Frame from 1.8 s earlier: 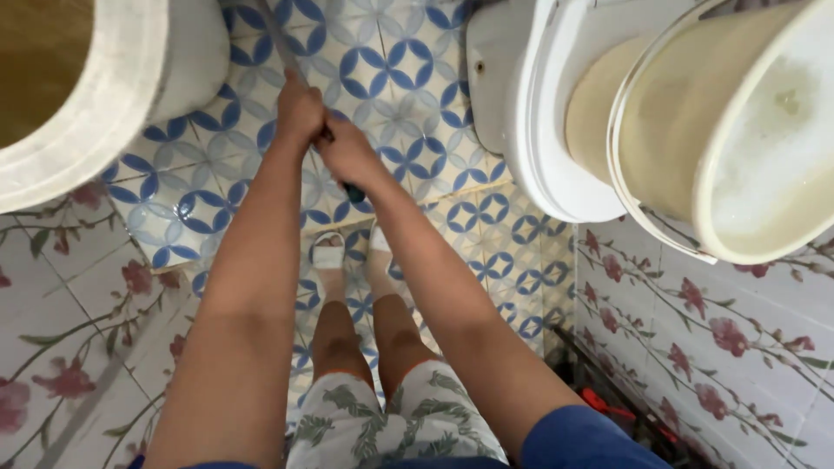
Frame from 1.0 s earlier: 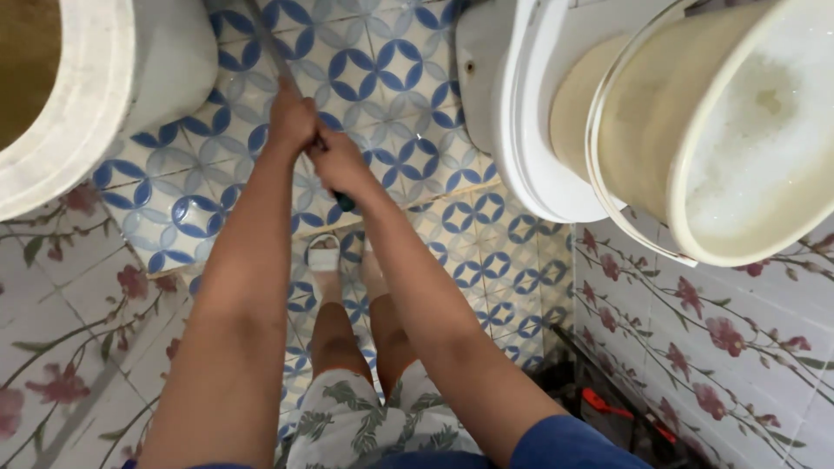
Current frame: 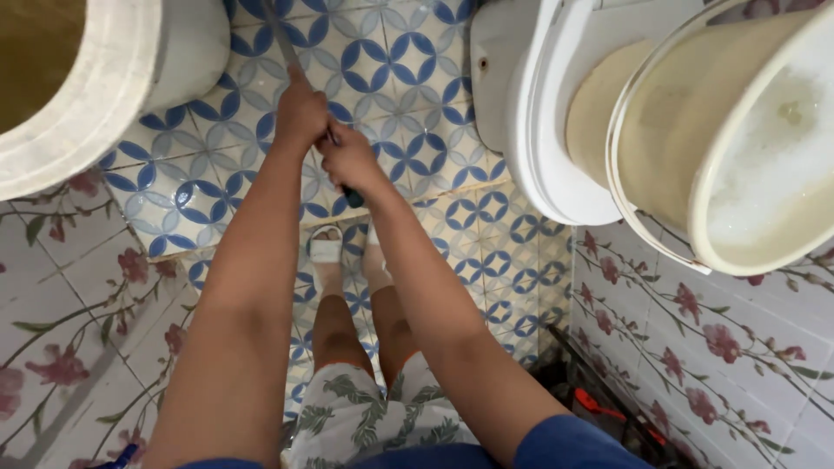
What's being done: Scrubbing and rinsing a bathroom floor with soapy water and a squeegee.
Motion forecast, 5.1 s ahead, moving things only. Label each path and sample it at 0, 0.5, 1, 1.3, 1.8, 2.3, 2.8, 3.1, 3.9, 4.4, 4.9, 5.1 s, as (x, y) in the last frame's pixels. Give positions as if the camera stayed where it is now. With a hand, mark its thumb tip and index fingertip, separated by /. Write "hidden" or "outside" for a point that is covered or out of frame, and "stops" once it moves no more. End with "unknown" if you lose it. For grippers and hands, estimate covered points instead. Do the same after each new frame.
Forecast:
long-handled floor brush with green head: (284, 46) (452, 60) (381, 127) (492, 147) (448, 189) (423, 184) (423, 183) (445, 212) (453, 220) (513, 256) (466, 174) (448, 168)
left hand: (318, 93)/(287, 62) (462, 115)/(438, 88) (377, 202)/(357, 174) (411, 235)/(397, 203) (403, 266)/(398, 240) (398, 291)/(394, 266) (391, 298)/(388, 274) (394, 300)/(391, 277) (461, 326)/(469, 279) (497, 318)/(510, 274) (475, 288)/(479, 243) (462, 274)/(453, 236)
right hand: (317, 140)/(312, 120) (448, 147)/(451, 125) (417, 218)/(416, 192) (492, 219)/(499, 194) (451, 262)/(456, 234) (424, 252)/(422, 229) (416, 254)/(420, 235) (444, 295)/(449, 273) (441, 284)/(446, 268) (519, 277)/(524, 290) (463, 204)/(455, 203) (442, 220)/(454, 201)

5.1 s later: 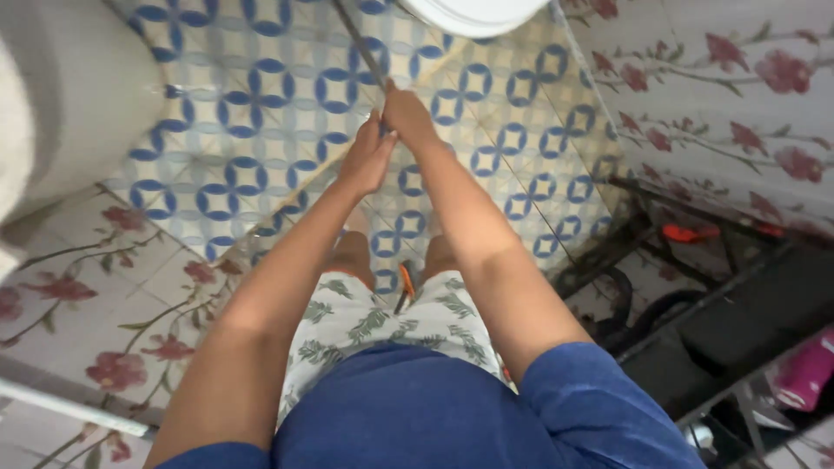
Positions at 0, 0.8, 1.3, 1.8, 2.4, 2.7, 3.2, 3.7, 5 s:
long-handled floor brush with green head: (364, 52) (545, 113) (592, 36) outside outside outside outside outside outside
left hand: (392, 135)/(374, 105) (582, 167)/(574, 164) (588, 117)/(571, 101) (671, 1)/outside outside outside outside outside outside
right hand: (386, 107)/(392, 85) (559, 181)/(562, 169) (611, 125)/(613, 95) (686, 8)/outside outside outside outside outside outside

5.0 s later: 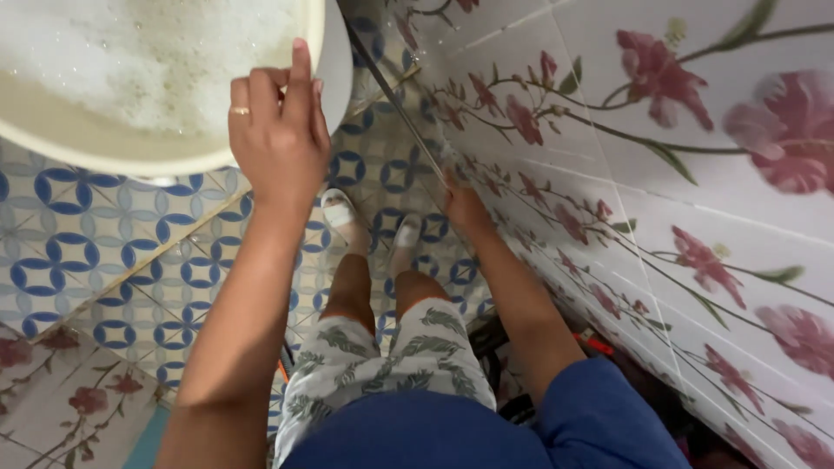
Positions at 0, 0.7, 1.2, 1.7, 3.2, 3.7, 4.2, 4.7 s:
long-handled floor brush with green head: (397, 107) (411, 144) hidden hidden (353, 2) outside (430, 143) outside
left hand: (306, 82)/(297, 38) (321, 91)/(305, 62) (353, 78)/(323, 98) (346, 51)/(317, 77) (321, 99)/(299, 96) (309, 87)/(288, 96) (287, 90)/(269, 113) (302, 115)/(295, 117)
right hand: (445, 190)/(441, 167) (461, 247)/(460, 210) (359, 24)/(362, 4) (375, 29)/(369, 5) (388, 54)/(381, 19) (363, 26)/(358, 11) (487, 229)/(487, 209) (378, 28)/(374, 2)

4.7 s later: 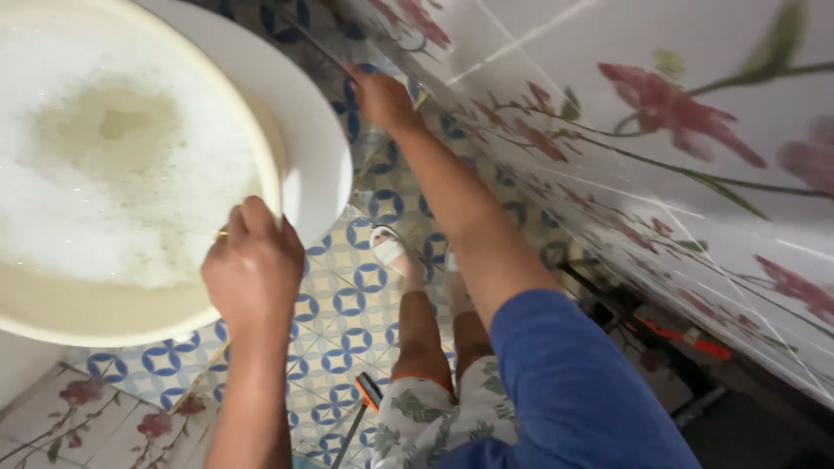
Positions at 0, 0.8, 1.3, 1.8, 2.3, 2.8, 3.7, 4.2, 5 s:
long-handled floor brush with green head: (313, 42) (417, 147) (457, 197) (325, 55) (410, 136) (481, 219) (462, 201) (452, 191) (311, 38)
left hand: (272, 218)/(261, 226) (265, 210)/(254, 220) (265, 208)/(255, 224) (265, 216)/(252, 228) (260, 212)/(248, 229) (239, 205)/(234, 223) (266, 213)/(247, 218) (231, 206)/(227, 217) (242, 200)/(226, 213)
right hand: (353, 83)/(345, 58) (490, 227)/(485, 207) (548, 293)/(543, 271) (339, 70)/(334, 56) (482, 207)/(474, 188) (565, 317)/(560, 295) (324, 57)/(325, 51) (541, 270)/(533, 249) (345, 68)/(333, 48)

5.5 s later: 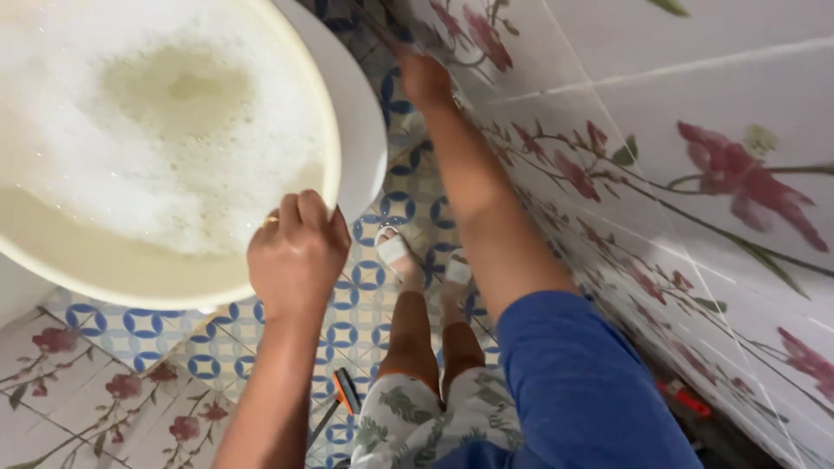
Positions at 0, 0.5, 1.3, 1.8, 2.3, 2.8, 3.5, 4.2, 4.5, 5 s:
long-handled floor brush with green head: (373, 26) (495, 187) (549, 248) (422, 59) (421, 69) (421, 77) (534, 257) (378, 38) (378, 49) (506, 210)
left hand: (328, 211)/(313, 222) (306, 188)/(300, 205) (363, 225)/(350, 234) (352, 223)/(338, 239) (362, 212)/(350, 228) (345, 229)/(336, 243) (317, 208)/(315, 224) (356, 223)/(342, 235) (359, 222)/(347, 236) (344, 220)/(331, 234)
right hand: (406, 62)/(393, 39) (561, 283)/(560, 261) (638, 351)/(631, 333) (468, 114)/(463, 88) (382, 10)/outside (462, 128)/(453, 102) (591, 342)/(588, 321) (412, 72)/(403, 56) (408, 70)/(399, 59) (576, 307)/(574, 282)

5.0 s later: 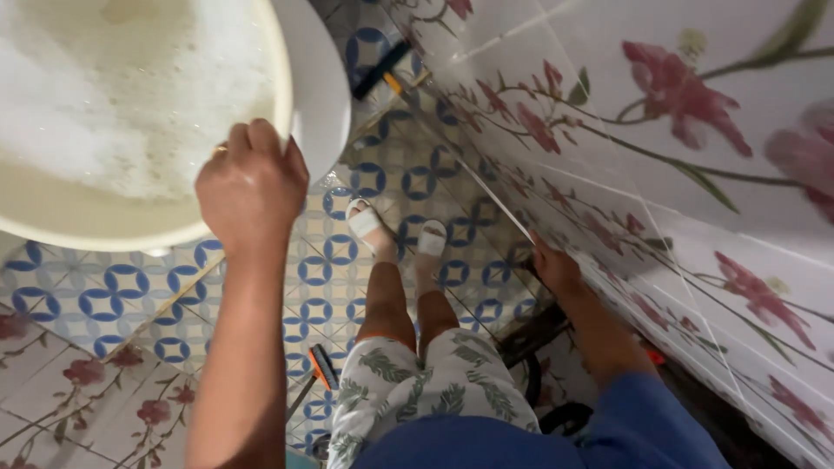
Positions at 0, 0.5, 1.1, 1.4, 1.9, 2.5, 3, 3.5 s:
long-handled floor brush with green head: (463, 164) (404, 90) outside (414, 115) (433, 162) (371, 46) (458, 209) (404, 119)
right hand: (534, 252)/(531, 228) (473, 179)/(470, 157) (372, 21)/(367, 4) (474, 207)/(475, 188) (503, 259)/(504, 239) (407, 94)/(400, 67) (515, 296)/(515, 272) (455, 199)/(455, 178)

